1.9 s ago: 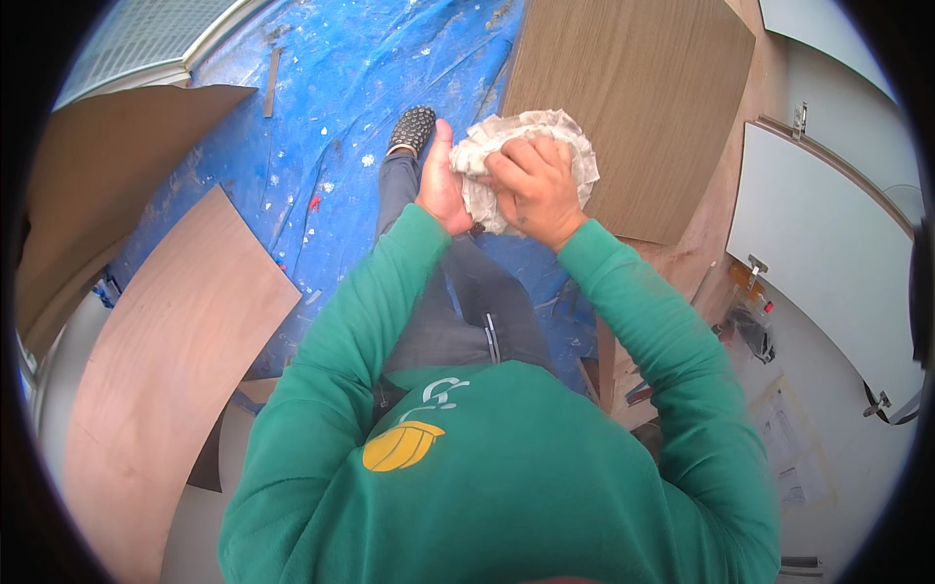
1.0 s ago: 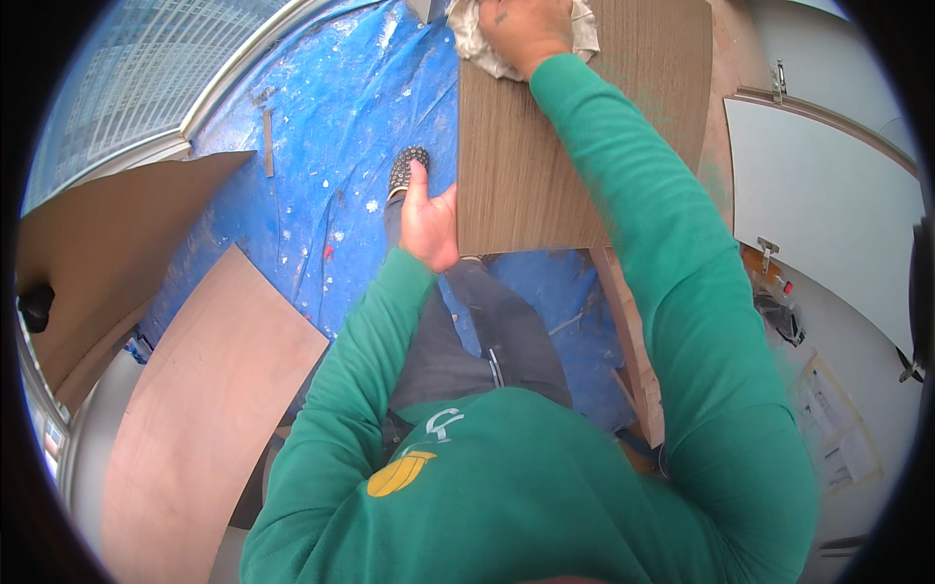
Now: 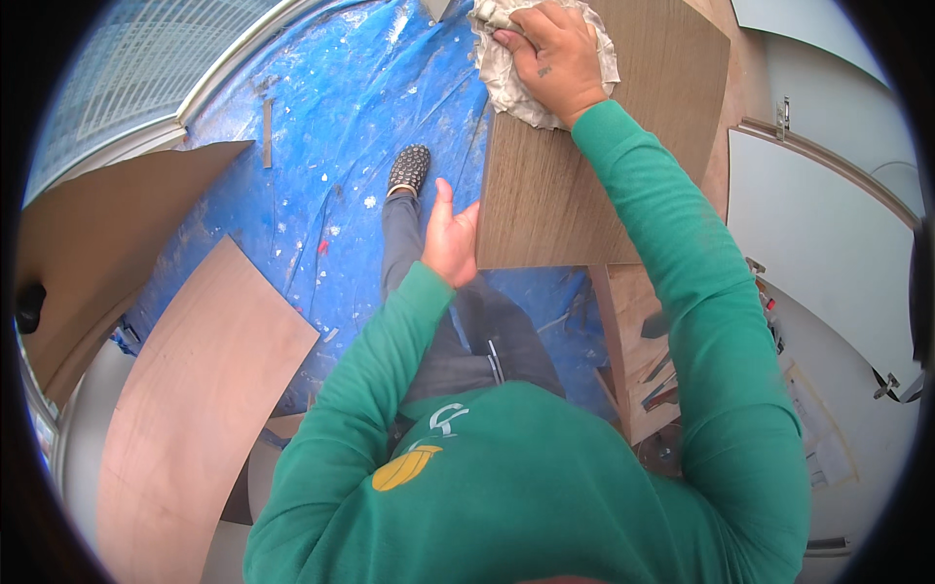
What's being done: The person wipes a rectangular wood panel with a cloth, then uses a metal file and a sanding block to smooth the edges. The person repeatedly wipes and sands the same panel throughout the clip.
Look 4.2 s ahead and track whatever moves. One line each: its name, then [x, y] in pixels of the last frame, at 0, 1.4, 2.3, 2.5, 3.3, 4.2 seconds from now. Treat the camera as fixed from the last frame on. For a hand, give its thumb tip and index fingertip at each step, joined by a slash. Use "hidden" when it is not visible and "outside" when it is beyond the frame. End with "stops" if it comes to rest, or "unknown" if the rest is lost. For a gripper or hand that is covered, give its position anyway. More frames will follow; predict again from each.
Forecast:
brown wood-grain panel: [602, 128] [598, 129] [604, 124] [585, 122] [643, 210] [659, 172]
crumpled off-white cloth: [541, 61] [522, 52] [708, 288] [704, 279] stops
left hand: [435, 179]/[512, 194] [432, 175]/[511, 193] [475, 76]/[476, 66] [475, 39]/[475, 35] [554, 51]/[551, 40] [510, 148]/[518, 117]
right hand: [491, 50]/[504, 44] [484, 33]/[497, 18] [712, 278]/[715, 284] [617, 280]/[609, 293] [609, 299]/[596, 286] [612, 286]/[610, 267]

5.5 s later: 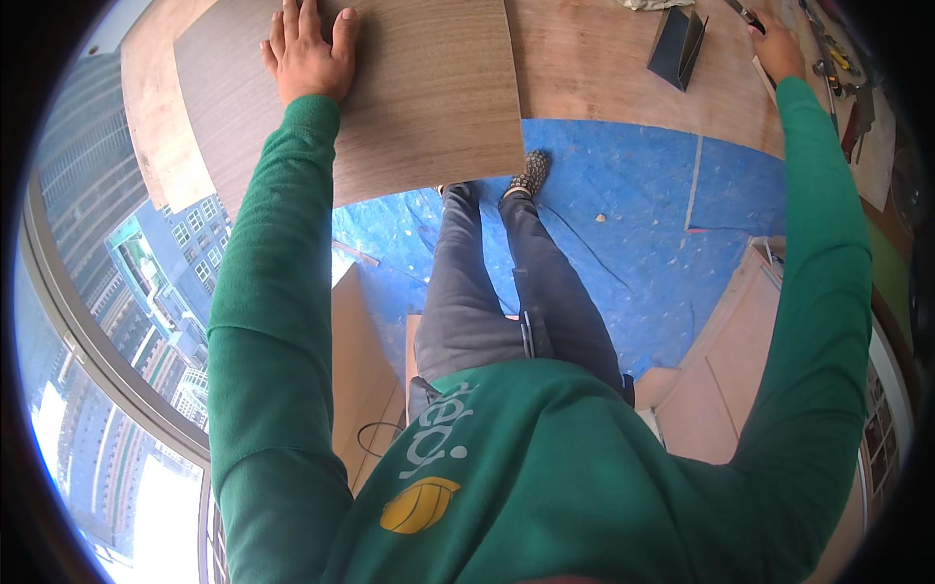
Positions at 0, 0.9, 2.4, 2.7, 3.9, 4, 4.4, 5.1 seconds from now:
brown wood-grain panel: hidden [352, 82] hidden [412, 121] [324, 162] [324, 162] [325, 159] [334, 158]
metal file with black handle: [741, 10] [670, 201] [468, 237] [458, 259] [294, 264] [285, 263] [266, 254] [262, 254]
right hand: [752, 26]/[752, 8] [650, 189]/[647, 191] [488, 204]/[488, 200] [486, 237]/[491, 224] [359, 253]/[362, 252] [338, 258]/[343, 259] [289, 256]/[296, 266] [286, 254]/[291, 266]

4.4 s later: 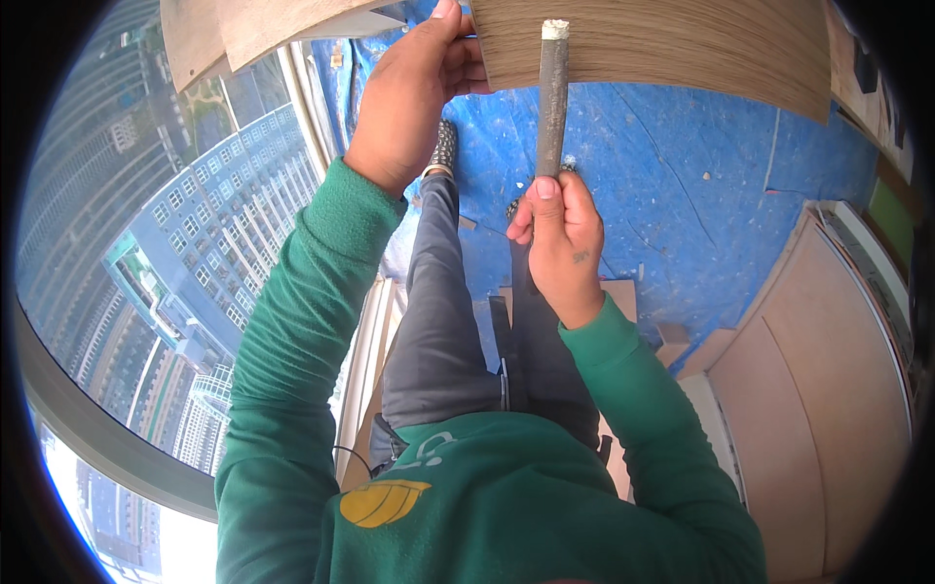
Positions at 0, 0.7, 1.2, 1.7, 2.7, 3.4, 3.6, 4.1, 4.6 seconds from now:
brown wood-grain panel: [643, 32] [649, 37] [653, 40] [650, 47] [634, 53] [607, 39] [621, 42] [591, 36] [580, 29]
metal file with black handle: [549, 155] [519, 162] [540, 125] [543, 102] [527, 152] [621, 83] [561, 156] [592, 101] [632, 67]
left hand: [444, 8]/[497, 26] outside/[529, 26] outside/[538, 12] outside/[531, 14] outside/[505, 6] outside/[507, 14] outside/[513, 17] [471, 2]/[505, 17] [464, 4]/[497, 13]
right hand: [541, 177]/[529, 200] [509, 179]/[500, 204] [526, 144]/[509, 176] [525, 128]/[511, 161] [532, 158]/[518, 188] [602, 103]/[577, 137] [563, 156]/[549, 190] [592, 111]/[568, 143] [618, 84]/[595, 116]

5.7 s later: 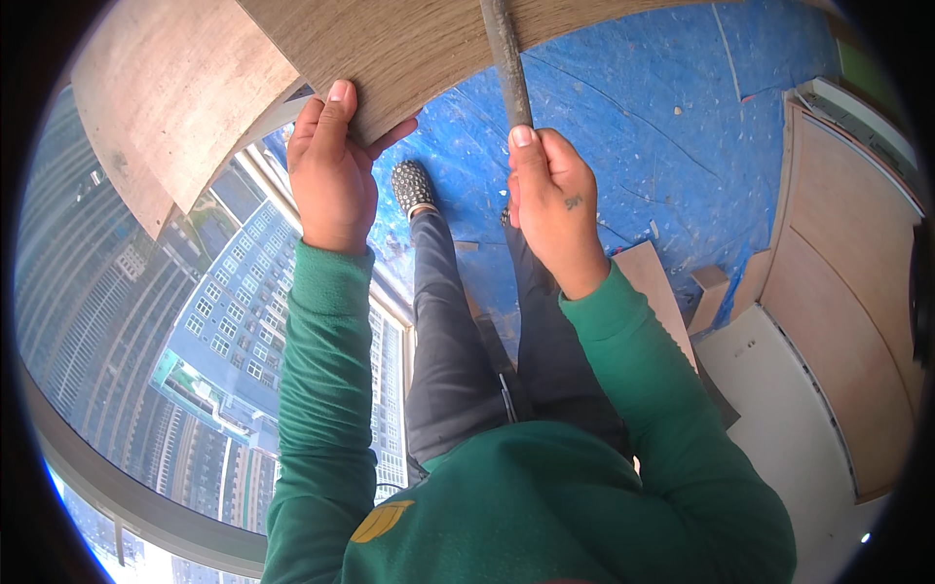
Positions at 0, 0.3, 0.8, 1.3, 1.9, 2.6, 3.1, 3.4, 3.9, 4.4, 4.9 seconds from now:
brown wood-grain panel: [431, 32] [432, 29] [420, 16] [428, 20] [428, 34] [426, 26] outside outside outside outside outside
metal file with black handle: [519, 114] [558, 40] [559, 108] [591, 93] [525, 63] [500, 76] [603, 128] [599, 141] [553, 133] [559, 91] [601, 52]
left hand: [337, 85]/[366, 81] [337, 84]/[368, 84] [336, 85]/[366, 82] [295, 73]/[289, 85] unknown
right hand: [516, 120]/[514, 157] [550, 58]/[539, 101] [556, 118]/[545, 153] [585, 102]/[569, 138] [501, 94]/[494, 130] [502, 93]/[489, 129] [599, 139]/[580, 154] [598, 153]/[593, 128] [547, 172]/[563, 118] [554, 110]/[575, 57] [589, 67]/[615, 22]

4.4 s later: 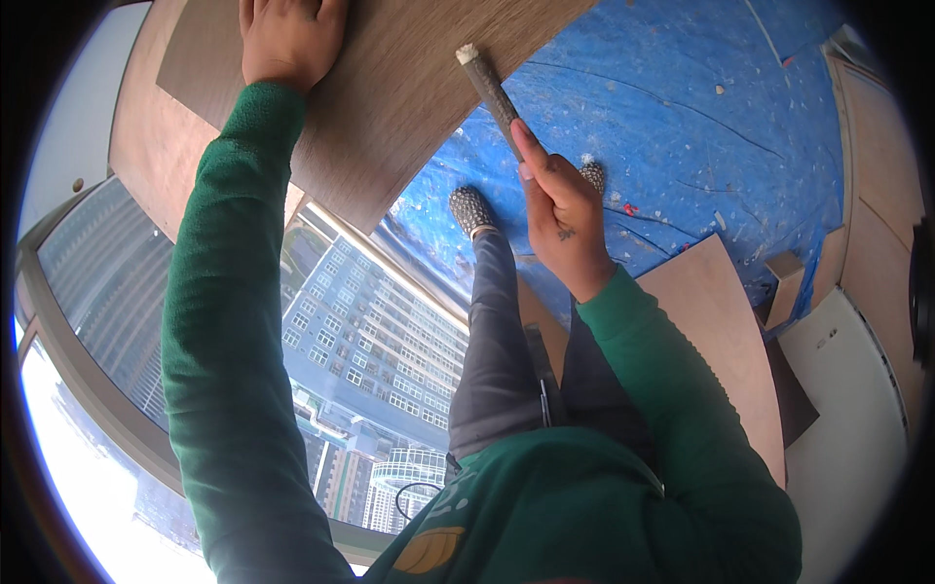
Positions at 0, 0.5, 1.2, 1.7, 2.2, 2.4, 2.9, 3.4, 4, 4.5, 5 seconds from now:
metal file with black handle: [519, 140] [552, 85] [542, 119] [593, 23] outside [582, 74] [609, 21] [541, 209] [598, 158] [608, 15] [627, 2]
right hand: [525, 156]/[519, 106] [549, 102]/[554, 49] [547, 122]/[552, 74] [578, 53]/[590, 7] [611, 7]/outside [584, 77]/[593, 33] [606, 41]/outside [545, 228]/[546, 180] [590, 187]/[596, 131] [579, 52]/[591, 4] [601, 37]/outside

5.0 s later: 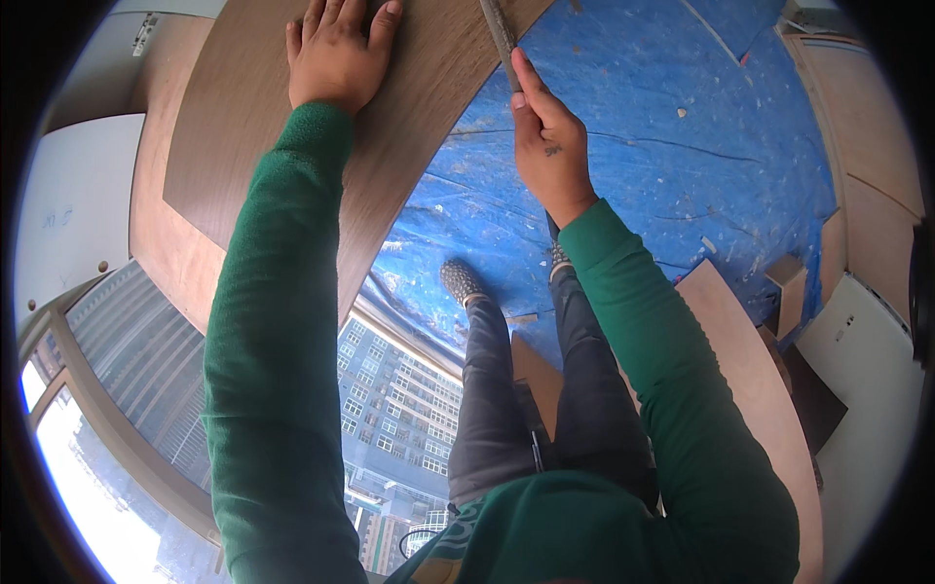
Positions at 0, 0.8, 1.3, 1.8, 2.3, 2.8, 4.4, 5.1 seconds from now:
metal file with black handle: [517, 79] [541, 35] [549, 50] [551, 75] [557, 16] [519, 107] [624, 121] [660, 244]
left hand: [383, 7]/outside [390, 25]/outside unknown
right hand: [503, 121]/[505, 68] [529, 72]/[530, 25] [542, 79]/[545, 37] [549, 83]/[551, 42] [548, 46]/[552, 7] [521, 119]/[520, 71] [621, 127]/[628, 96] [659, 243]/[662, 220]

